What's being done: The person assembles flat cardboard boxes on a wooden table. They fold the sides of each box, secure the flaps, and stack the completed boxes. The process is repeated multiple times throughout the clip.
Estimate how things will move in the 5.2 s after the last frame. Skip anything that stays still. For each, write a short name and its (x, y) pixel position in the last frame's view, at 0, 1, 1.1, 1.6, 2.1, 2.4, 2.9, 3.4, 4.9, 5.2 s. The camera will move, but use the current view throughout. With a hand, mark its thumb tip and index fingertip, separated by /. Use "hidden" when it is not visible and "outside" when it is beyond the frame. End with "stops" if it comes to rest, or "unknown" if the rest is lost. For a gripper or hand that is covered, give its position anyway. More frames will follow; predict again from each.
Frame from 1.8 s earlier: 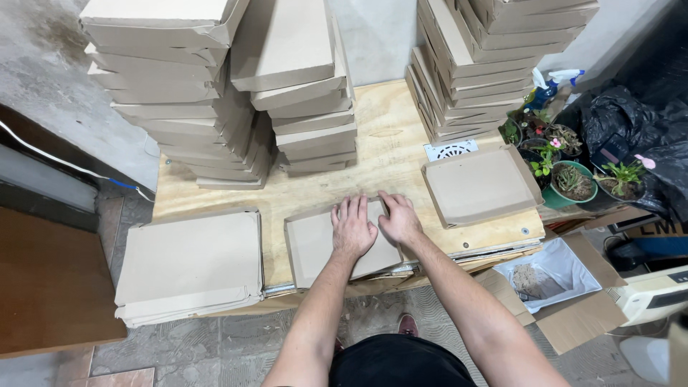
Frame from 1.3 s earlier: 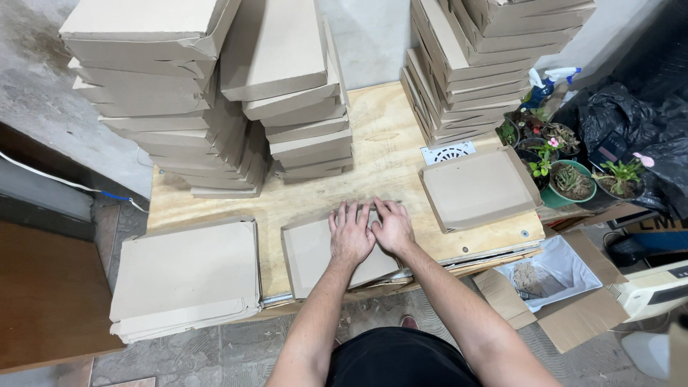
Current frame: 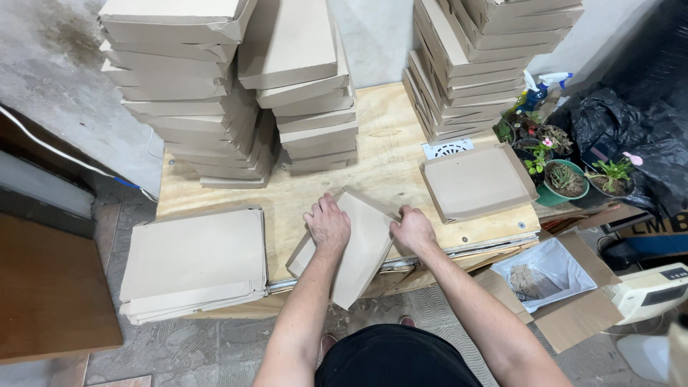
beige cardboard tray: (346, 245) (367, 272) (367, 273) (365, 271) (366, 274) (366, 273) (367, 272) (347, 234) (356, 255) (360, 257)
left hand: (343, 214)/(328, 196) (360, 225)/(361, 208) (360, 226)/(361, 209) (362, 229)/(365, 217) (360, 227)/(360, 212) (361, 228)/(362, 217) (360, 228)/(362, 211) (304, 221)/(295, 207) (369, 220)/(375, 213) (367, 220)/(371, 211)
right hand: (392, 224)/(400, 213) (373, 214)/(364, 208) (372, 214)/(364, 206) (372, 216)/(363, 208) (372, 219)/(363, 208) (371, 218)/(365, 207) (378, 215)/(373, 202) (393, 207)/(395, 195) (391, 208)/(386, 196) (393, 214)/(393, 201)

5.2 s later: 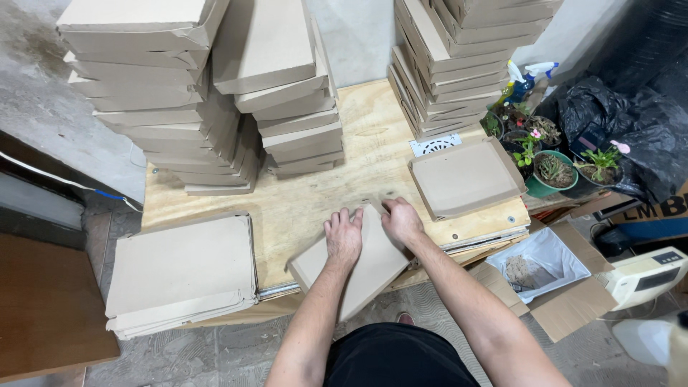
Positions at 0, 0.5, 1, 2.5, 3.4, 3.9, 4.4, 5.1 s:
beige cardboard tray: (351, 259) (361, 254) (359, 264) (359, 264) (360, 264) (367, 262) (350, 217) (344, 183)
left hand: (357, 222)/(361, 212) (333, 230)/(329, 221) (355, 222)/(359, 202) (358, 221)/(362, 204) (363, 222)/(367, 207) (344, 208)/(344, 209) (291, 192)/(289, 190) (288, 187)/(283, 188)
right hand: (383, 214)/(383, 201) (387, 208)/(385, 195) (377, 216)/(371, 198) (375, 218)/(371, 205) (376, 217)/(372, 202) (381, 210)/(379, 197) (403, 199)/(402, 192) (425, 186)/(411, 170)

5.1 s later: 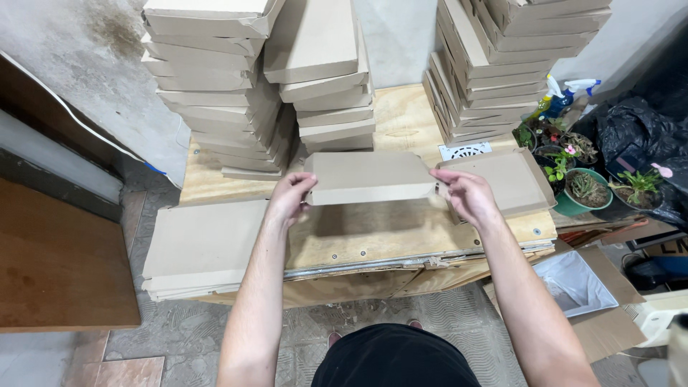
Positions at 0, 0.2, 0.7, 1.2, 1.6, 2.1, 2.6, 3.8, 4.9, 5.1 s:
beige cardboard tray: (371, 177) (367, 194) (356, 217) (353, 214) (356, 210) (350, 211) (352, 205) (319, 196) (174, 248) (164, 249)
left hand: (318, 176)/(313, 177) (324, 208)/(317, 193) (322, 242)/(315, 218) (327, 250)/(340, 200) (327, 251)/(342, 197) (330, 251)/(356, 216) (337, 254)/(363, 204) (292, 214)/(271, 187) (183, 256)/(164, 234) (196, 254)/(184, 235)
right hand: (450, 188)/(438, 171) (420, 198)/(420, 187) (395, 232)/(391, 215) (391, 240)/(378, 196) (389, 242)/(376, 193) (384, 247)/(378, 201) (370, 252)/(375, 210) (379, 200)/(382, 189) (265, 240)/(286, 224) (258, 243)/(256, 227)

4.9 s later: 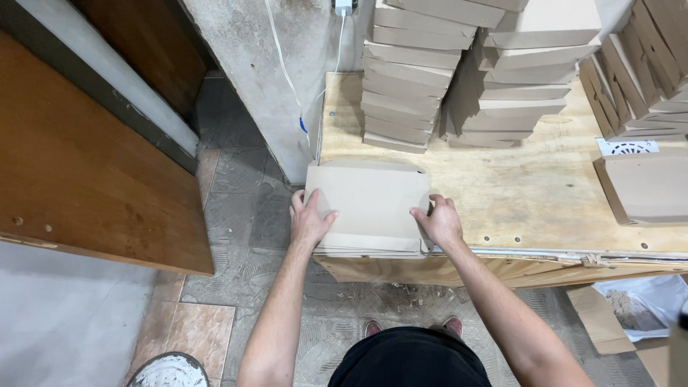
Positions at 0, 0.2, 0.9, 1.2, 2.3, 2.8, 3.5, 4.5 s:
beige cardboard tray: (368, 206) (365, 206) (364, 205) (368, 206) (397, 204) stops
beige cardboard tray: (652, 188) (652, 188) (652, 188) (652, 188) (652, 190) (593, 204) (557, 215) (524, 246)
left hand: (336, 215)/(316, 191) (354, 216)/(337, 195) (394, 199)/(382, 175) (392, 200)/(380, 168) (530, 214)/(518, 196) (520, 193)/(507, 189) (498, 183)/(497, 178) (508, 194)/(509, 192)
right hand: (414, 211)/(432, 198) (409, 213)/(408, 197) (391, 227)/(399, 199) (394, 234)/(398, 207) (595, 209)/(595, 201) (547, 224)/(537, 216) (540, 196)/(536, 188) (523, 192)/(516, 182)

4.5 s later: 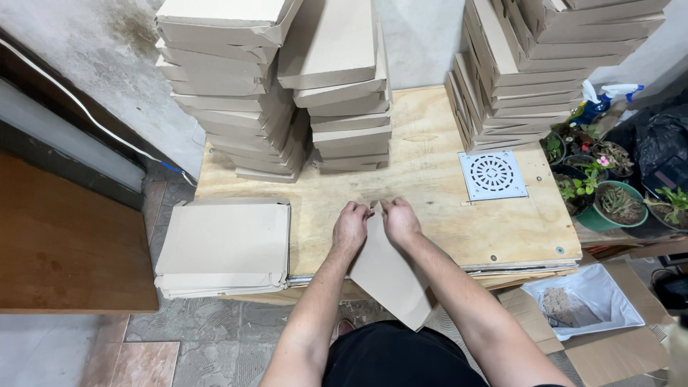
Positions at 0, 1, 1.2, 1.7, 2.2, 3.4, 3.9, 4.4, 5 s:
beige cardboard tray: (392, 266) (379, 265) (380, 264) (377, 265) (375, 262) (390, 266) (390, 269) (388, 247) (371, 258)
left hand: (365, 217)/(367, 215) (389, 215)/(390, 218) (391, 218)/(392, 220) (390, 218)/(393, 219) (388, 220)/(386, 215) (377, 208)/(384, 208) (381, 210)/(387, 212) (357, 206)/(347, 194) (372, 218)/(385, 205)
right hand: (385, 212)/(382, 202) (412, 210)/(409, 207) (404, 208)/(403, 208) (401, 207)/(401, 210) (402, 219)/(401, 215) (398, 215)/(390, 202) (397, 216)/(390, 204) (428, 212)/(435, 198) (407, 211)/(397, 199)

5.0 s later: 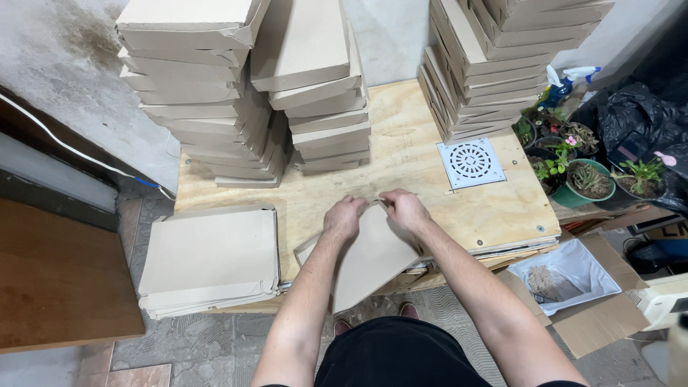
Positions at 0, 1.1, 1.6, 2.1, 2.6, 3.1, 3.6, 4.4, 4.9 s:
beige cardboard tray: (359, 256) (380, 220) (371, 184) (366, 207) (365, 220) (364, 221) (364, 220) (358, 206) (236, 244)
left hand: (356, 216)/(368, 202) (322, 203)/(319, 205) (300, 174)/(306, 171) (328, 227)/(325, 213) (341, 253)/(338, 214) (358, 257)/(353, 199) (357, 256)/(352, 204) (323, 217)/(297, 202) (191, 242)/(168, 230)
right hand: (390, 206)/(380, 195) (421, 174)/(422, 171) (442, 157)/(435, 157) (416, 215)/(415, 197) (391, 247)/(390, 209) (378, 249)/(364, 197) (390, 223)/(399, 204) (402, 205)/(402, 193) (288, 232)/(291, 220)

